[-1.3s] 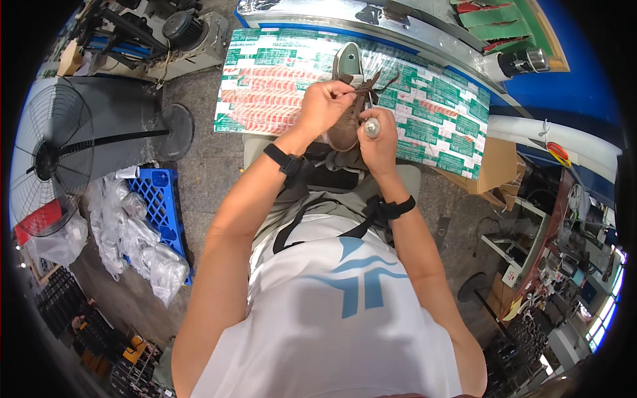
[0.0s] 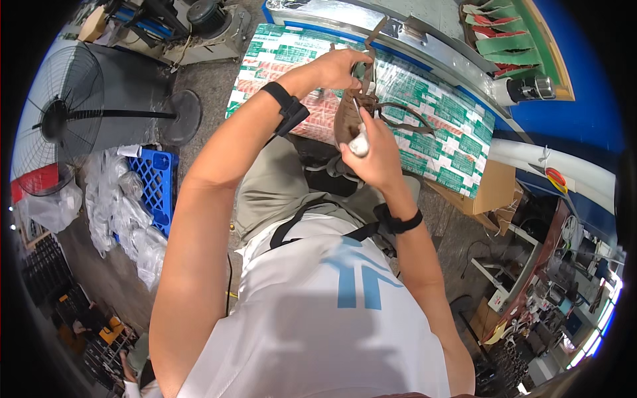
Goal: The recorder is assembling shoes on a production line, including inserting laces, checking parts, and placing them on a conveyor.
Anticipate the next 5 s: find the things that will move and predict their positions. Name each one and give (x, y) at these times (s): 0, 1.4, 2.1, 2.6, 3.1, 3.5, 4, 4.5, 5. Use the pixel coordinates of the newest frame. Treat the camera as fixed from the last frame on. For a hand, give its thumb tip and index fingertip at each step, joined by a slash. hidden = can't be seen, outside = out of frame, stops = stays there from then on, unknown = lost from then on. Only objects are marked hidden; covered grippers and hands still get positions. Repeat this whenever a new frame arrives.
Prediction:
white-handled hand tool: (359, 137) (388, 155) (370, 140) (392, 165) (371, 139) (376, 132) (367, 142) (379, 156) (366, 143)
left hand: (361, 86)/(372, 61) (363, 39)/(357, 20) (359, 89)/(370, 57) stops
right hand: (345, 145)/(364, 110) (370, 163)/(382, 138) (358, 145)/(377, 115) (380, 167)/(397, 143) (358, 142)/(376, 115) (361, 137)/(378, 114) (357, 145)/(377, 117) (364, 160)/(385, 131) (354, 147)/(373, 116)

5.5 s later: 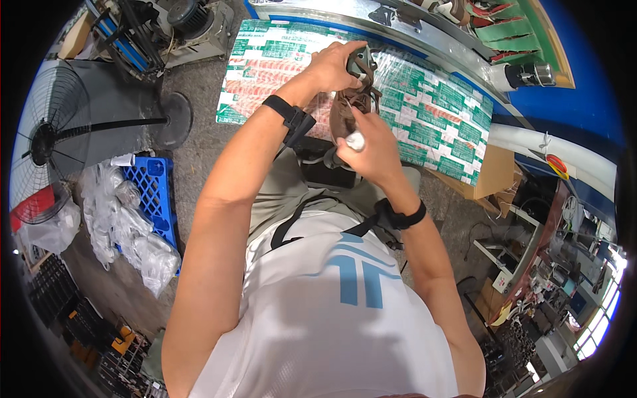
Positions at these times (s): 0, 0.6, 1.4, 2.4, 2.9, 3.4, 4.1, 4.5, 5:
brown lace-up shoe: (351, 98) (371, 99) (375, 97) (388, 96) (394, 97) (409, 103) (391, 97) (386, 8) outside
white-handled hand tool: (354, 137) (361, 134) (338, 153) (356, 136) (338, 124) (337, 116) (417, 128) (419, 131) (417, 135)
left hand: (361, 85)/(366, 45) (358, 84)/(366, 43) (357, 85)/(362, 44) (355, 83)/(362, 43) (353, 82)/(360, 44) (349, 81)/(359, 43) (355, 97)/(334, 68) (316, 41)/(311, 11) outside
right hand: (340, 143)/(355, 110) (344, 141)/(355, 108) (324, 159)/(335, 126) (340, 139)/(349, 111) (325, 127)/(340, 101) (322, 130)/(332, 102) (406, 128)/(429, 115) (410, 129)/(437, 113) (407, 130)/(434, 113)

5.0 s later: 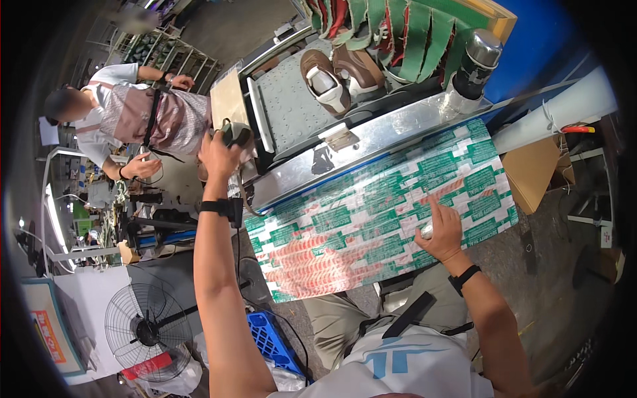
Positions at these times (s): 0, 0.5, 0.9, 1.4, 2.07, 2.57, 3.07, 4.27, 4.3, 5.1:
brown lace-up shoe: (235, 142) (246, 118) (246, 118) hidden hidden hidden hidden hidden hidden hidden
white-handled hand tool: (428, 228) (424, 228) (423, 228) (421, 227) (424, 228) (422, 229) (421, 230) (421, 229) (420, 228) (442, 219)
pair of brown and white shoes: (341, 78) (334, 69) (324, 77) (318, 79) (219, 124) (233, 124) (233, 124) (233, 124) (233, 124) hidden
green sneaker with white laces: hidden hidden hidden hidden (382, 67) (382, 67) (384, 71) (374, 130) (374, 144) (363, 268)
left hand: (232, 144)/(219, 123) (360, 95)/(336, 86) (331, 103)/(315, 90) (340, 113)/(320, 99) (255, 123)/(242, 124) (352, 87)/(348, 73) (389, 66)/(386, 55) (366, 134)/(360, 120) (367, 162)/(359, 137) (350, 273)/(344, 274)

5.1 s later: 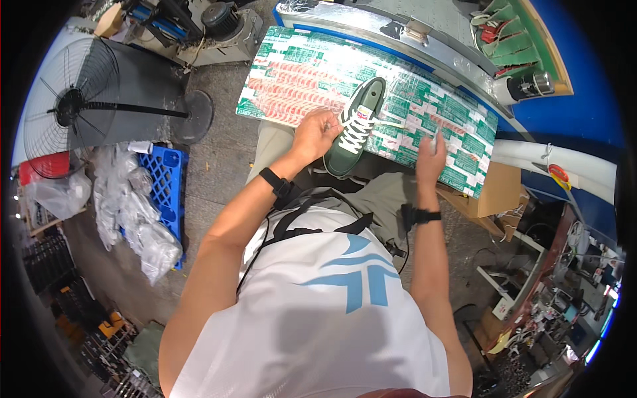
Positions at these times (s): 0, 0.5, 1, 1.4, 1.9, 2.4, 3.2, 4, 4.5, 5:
white-handled hand tool: (434, 144) (357, 157) (350, 155) (321, 163) (369, 160) (371, 168) (353, 162) (339, 161) (415, 152) (421, 135)
green sneaker with white laces: (355, 127) (346, 128) (351, 128) (355, 125) (355, 131) (351, 131) (351, 132) (356, 126) (362, 109) (326, 108)
left hand: (338, 125)/(331, 123) (363, 84)/(368, 83) (372, 109)/(382, 74) (372, 110)/(385, 75) (380, 102)/(374, 78) (376, 97)/(369, 72) (377, 96)/(371, 74) (378, 98)/(371, 74) (377, 128)/(350, 84) (321, 99)/(316, 91)
right hand: (419, 137)/(438, 129) (344, 162)/(361, 125) (337, 156)/(358, 124) (309, 168)/(320, 140) (357, 163)/(376, 133) (356, 172)/(376, 140) (343, 167)/(358, 130) (329, 171)/(344, 137) (402, 154)/(421, 139) (414, 130)/(440, 118)

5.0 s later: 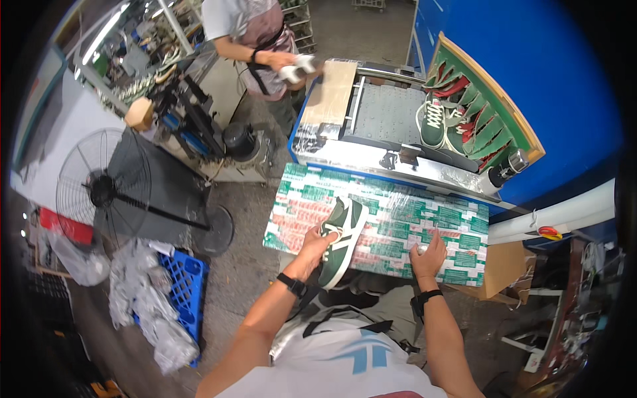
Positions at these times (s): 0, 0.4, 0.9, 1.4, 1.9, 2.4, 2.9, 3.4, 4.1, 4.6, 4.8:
white-handled hand tool: (423, 248) (421, 253) (417, 255) (415, 253) (419, 248) (400, 268) (342, 269) (342, 285) (359, 280) (355, 273) (360, 291)
green sneaker with white laces: (340, 239) (343, 109) (337, 97) (337, 97) (337, 97) hidden hidden hidden hidden hidden hidden
green sneaker with white laces: (432, 121) (432, 121) (432, 121) (412, 106) (341, 227) (340, 244) stops
left hand: (336, 232)/(331, 223) (327, 118)/(327, 99) (407, 120)/(399, 104) (410, 96)/(404, 102) (344, 226)/(322, 192) (293, 223)/(290, 219) (349, 218)/(342, 197) (355, 221)/(344, 200) stops
right hand: (417, 245)/(438, 228) (417, 249)/(438, 233) (411, 254)/(433, 237) (408, 253)/(431, 235) (412, 246)/(433, 229) (387, 268)/(404, 249) (333, 273)/(342, 247) (330, 290)/(335, 265) (349, 287)/(358, 258) (345, 278)/(356, 250) (350, 295)/(359, 265)

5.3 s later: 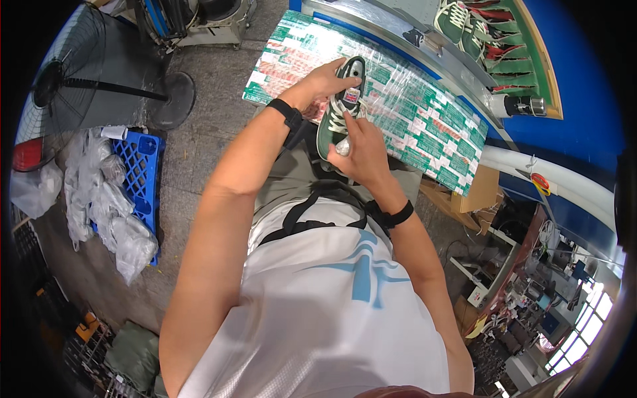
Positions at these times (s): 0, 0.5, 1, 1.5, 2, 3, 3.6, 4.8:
white-handled hand tool: (343, 144) (341, 141) (329, 149) (413, 138) (415, 138) (411, 138) (408, 136) (367, 141)
green sneaker with white laces: (341, 109) (342, 111) (343, 107) (330, 106) (326, 27) outside outside hidden
green sneaker with white laces: (451, 22) (451, 22) (451, 22) (451, 22) (451, 22) (430, 12) (376, 41) (343, 99)
left hand: (363, 83)/(348, 60) (362, 84)/(346, 61) (358, 82)/(339, 59) (338, 105)/(323, 77) (330, 29)/(321, 9) (439, 15)/(428, 8) (371, 45)/(364, 35) (357, 96)/(363, 89)
right hand: (332, 150)/(346, 116) (330, 144)/(346, 110) (313, 156)/(325, 124) (404, 135)/(425, 125) (410, 133)/(435, 122) (403, 136)/(426, 125) (402, 133)/(426, 122) (355, 141)/(366, 124)

